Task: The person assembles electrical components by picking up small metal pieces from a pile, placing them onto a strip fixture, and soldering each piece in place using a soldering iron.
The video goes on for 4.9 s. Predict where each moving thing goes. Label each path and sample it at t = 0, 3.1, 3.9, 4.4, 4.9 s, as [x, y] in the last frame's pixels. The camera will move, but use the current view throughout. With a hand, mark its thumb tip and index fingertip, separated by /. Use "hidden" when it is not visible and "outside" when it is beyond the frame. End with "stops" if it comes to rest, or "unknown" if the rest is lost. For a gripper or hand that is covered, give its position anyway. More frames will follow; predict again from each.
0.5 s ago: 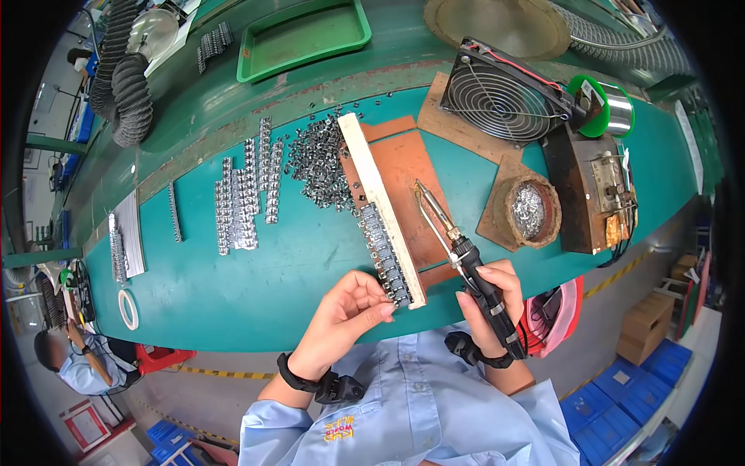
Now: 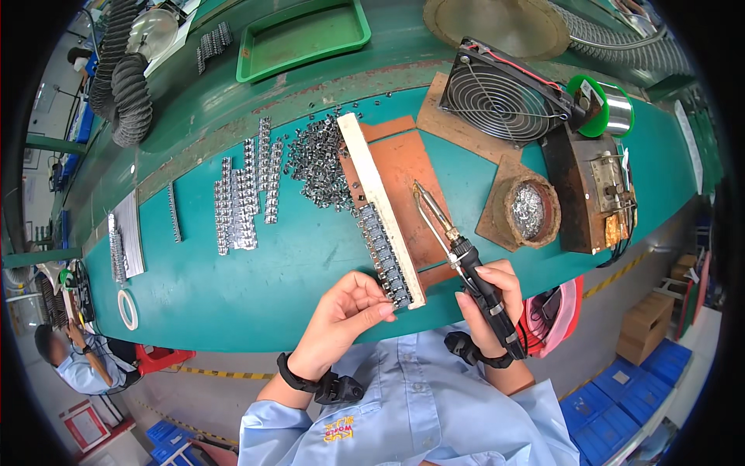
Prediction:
black soldering iron: [471, 266] [475, 356] [534, 326] [521, 295] [472, 261]
right hand: [459, 294]/[479, 271] [471, 380]/[486, 355] [506, 357]/[534, 335] [503, 308]/[527, 290] [451, 286]/[466, 266]

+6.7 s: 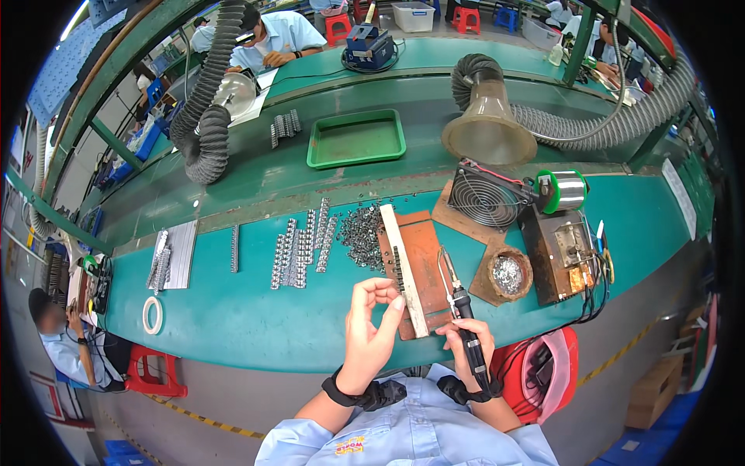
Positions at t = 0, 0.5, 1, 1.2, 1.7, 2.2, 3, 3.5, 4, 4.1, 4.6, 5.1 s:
black soldering iron: [464, 315] [466, 314] [466, 313] [467, 309] [464, 309] [464, 310] [467, 313] [468, 305] [443, 296] [441, 298] [445, 306] [460, 305]
grey component strip with metal pieces: [398, 270] [399, 271] [382, 288] [320, 277] [240, 255] stops
grey component strip: [287, 250] [287, 250] [287, 250] [287, 250] [287, 250] [288, 250] [341, 242] [390, 302] [394, 295] [393, 297] [398, 301] [399, 295]
left hand: [401, 301]/[391, 284] [403, 304]/[393, 287] [371, 318]/[371, 298] [317, 312]/[318, 295] [238, 272]/[233, 261] [289, 250]/[280, 242] [340, 254]/[345, 241] [379, 303]/[386, 291] [385, 299]/[385, 283] [386, 295]/[380, 276] [396, 309]/[393, 308] [399, 306]/[392, 306]
right hand: [448, 333]/[456, 321] [449, 334]/[458, 321] [450, 334]/[459, 322] [453, 332]/[461, 320] [451, 332]/[459, 321] [452, 333]/[459, 322] [455, 336]/[464, 324] [449, 335]/[465, 317] [416, 338]/[435, 311] [416, 338]/[434, 314] [424, 338]/[438, 322] [443, 331]/[451, 318]

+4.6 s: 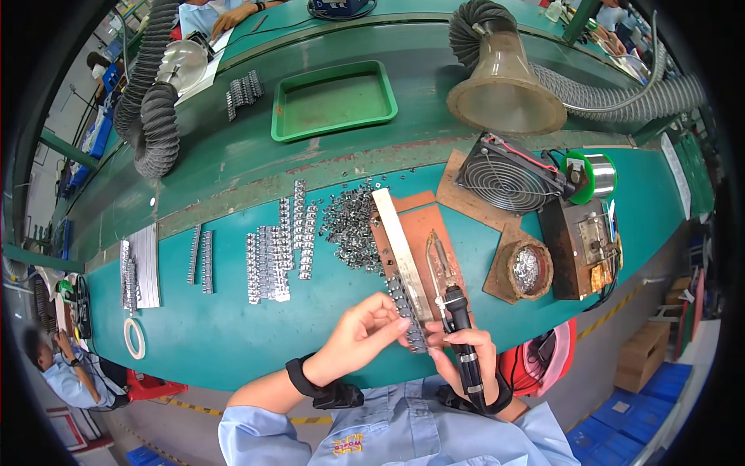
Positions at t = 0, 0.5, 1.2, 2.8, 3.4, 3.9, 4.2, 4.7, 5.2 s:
black soldering iron: [459, 313] [473, 307] [459, 308] [455, 308] [452, 307] [447, 306] [458, 309] [462, 309] [464, 314]
left hand: [402, 321]/[398, 319] [404, 314]/[395, 313] [407, 311]/[394, 317] [415, 324]/[407, 335] [404, 274]/[386, 294] [395, 251]/[380, 271] [377, 248]/[364, 257] [363, 257]/[358, 242] [353, 266]/[354, 258]
right hand: [436, 349]/[454, 335] [454, 335]/[465, 326] [437, 345]/[449, 332] [436, 340]/[445, 332] [438, 329]/[443, 321] [433, 327]/[439, 319] [440, 326]/[447, 320] [443, 326]/[447, 323] [446, 327]/[451, 322]

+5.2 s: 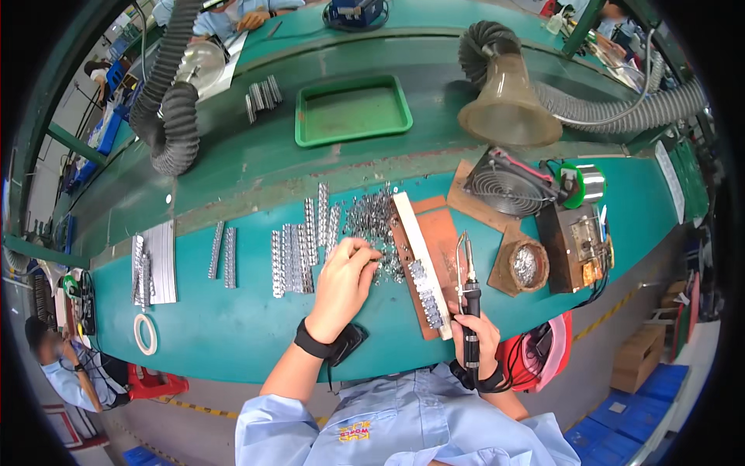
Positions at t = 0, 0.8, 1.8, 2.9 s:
left hand: [375, 259]/[376, 252] [395, 284]/[392, 280] [398, 272]/[399, 268] [401, 273]/[400, 269]
right hand: [456, 316]/[461, 310] [472, 331]/[482, 317] [469, 322]/[480, 290] [466, 318]/[477, 290]

